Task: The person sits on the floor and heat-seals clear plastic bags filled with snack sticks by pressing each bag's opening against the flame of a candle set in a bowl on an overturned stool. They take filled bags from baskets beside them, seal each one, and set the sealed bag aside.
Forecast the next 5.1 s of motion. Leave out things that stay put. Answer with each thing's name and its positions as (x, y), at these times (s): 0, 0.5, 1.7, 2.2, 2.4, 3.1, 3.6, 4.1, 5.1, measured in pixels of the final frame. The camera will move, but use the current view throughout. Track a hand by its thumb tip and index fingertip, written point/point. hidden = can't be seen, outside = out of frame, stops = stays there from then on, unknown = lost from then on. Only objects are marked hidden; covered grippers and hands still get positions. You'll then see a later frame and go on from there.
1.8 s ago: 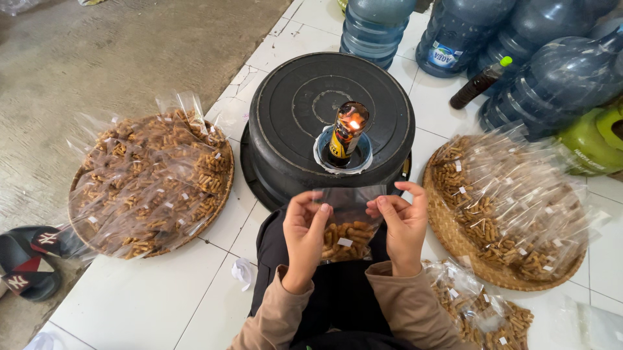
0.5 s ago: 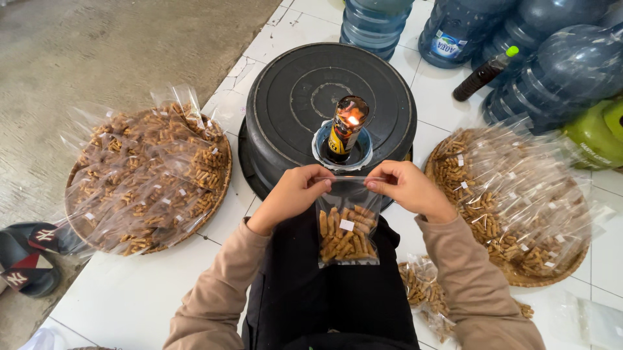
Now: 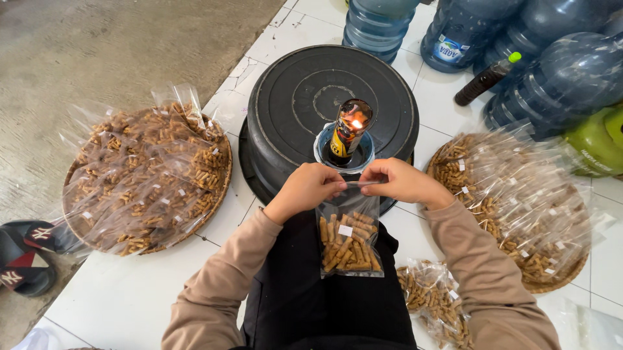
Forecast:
clear plastic bag of snack sticks: (350, 231) (346, 234) (360, 225) (347, 250) (348, 253) (342, 260) (354, 236) (361, 197) (352, 172)
left hand: (345, 185)/(342, 188) (340, 187)/(338, 189) (273, 181)/(274, 180) (345, 220)/(340, 220) (342, 221)/(339, 219) (317, 220)/(319, 215) (350, 195)/(350, 195) (349, 166)/(352, 171) (345, 146)/(345, 156)
right hand: (364, 193)/(361, 186) (346, 190)/(350, 191) (375, 187)/(376, 189) (360, 219)/(364, 218) (366, 220)/(372, 219) (367, 228)/(376, 227) (364, 192)/(359, 190) (368, 164)/(361, 164) (361, 144)/(359, 147)

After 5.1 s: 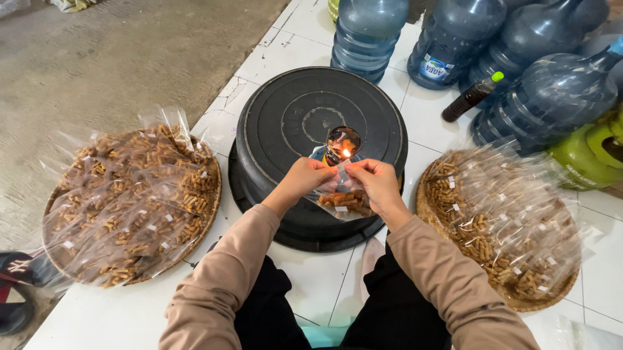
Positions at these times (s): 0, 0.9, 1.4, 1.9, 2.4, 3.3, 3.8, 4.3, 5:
clear plastic bag of snack sticks: (343, 193) (340, 193) (342, 191) (343, 189) (342, 189) (344, 187) (348, 186) stops
left hand: (335, 168)/(336, 178) (335, 165)/(336, 172) (340, 164)/(339, 171) (337, 164)/(338, 171) (330, 165)/(330, 172) (327, 164)/(326, 169) stops
right hand: (351, 166)/(349, 169) (353, 166)/(351, 168) (357, 165)/(355, 167) (361, 163)/(360, 166) (359, 163)/(357, 165) (362, 160)/(362, 162) (366, 158)/(366, 161) stops

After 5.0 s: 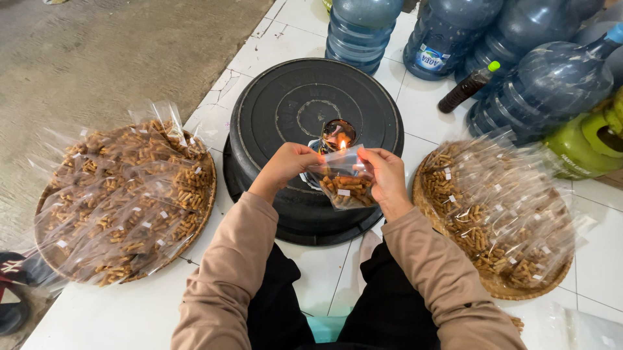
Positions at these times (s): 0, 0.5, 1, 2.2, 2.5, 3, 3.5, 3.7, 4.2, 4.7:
clear plastic bag of snack sticks: (346, 179) (344, 179) (351, 177) (361, 174) (362, 174) (365, 174) (371, 173) (372, 173) (376, 173) (379, 173)
left hand: (322, 158)/(322, 162) (318, 158)/(319, 162) (323, 155)/(323, 159) (329, 152)/(332, 155) (330, 154)/(333, 156) (332, 155)/(334, 157) (336, 154)/(337, 156) (337, 154)/(339, 155) (341, 154)/(343, 156) (345, 154)/(348, 155)
right hand: (363, 150)/(363, 152) (361, 150)/(361, 152) (369, 147)/(369, 150) (382, 143)/(382, 145) (384, 143)/(383, 146) (387, 143)/(387, 146) (394, 142)/(394, 146) (396, 142)/(396, 146) (401, 142)/(401, 145) (405, 142)/(404, 144)

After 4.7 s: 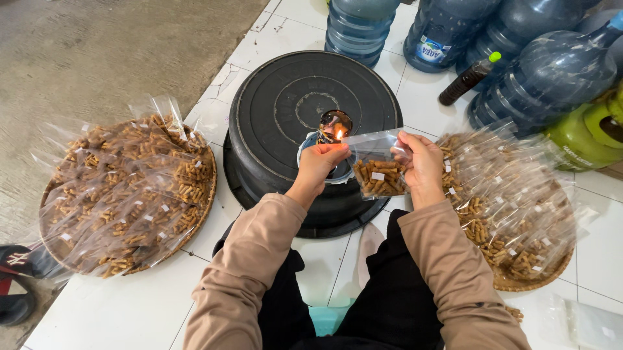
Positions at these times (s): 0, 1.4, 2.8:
clear plastic bag of snack sticks: (378, 165) (362, 165) (329, 175)
left hand: (344, 147)/(347, 148) (326, 148)/(328, 151) (289, 161)/(292, 165)
right hand: (404, 133)/(403, 135) (385, 132)/(386, 134) (347, 142)/(346, 144)

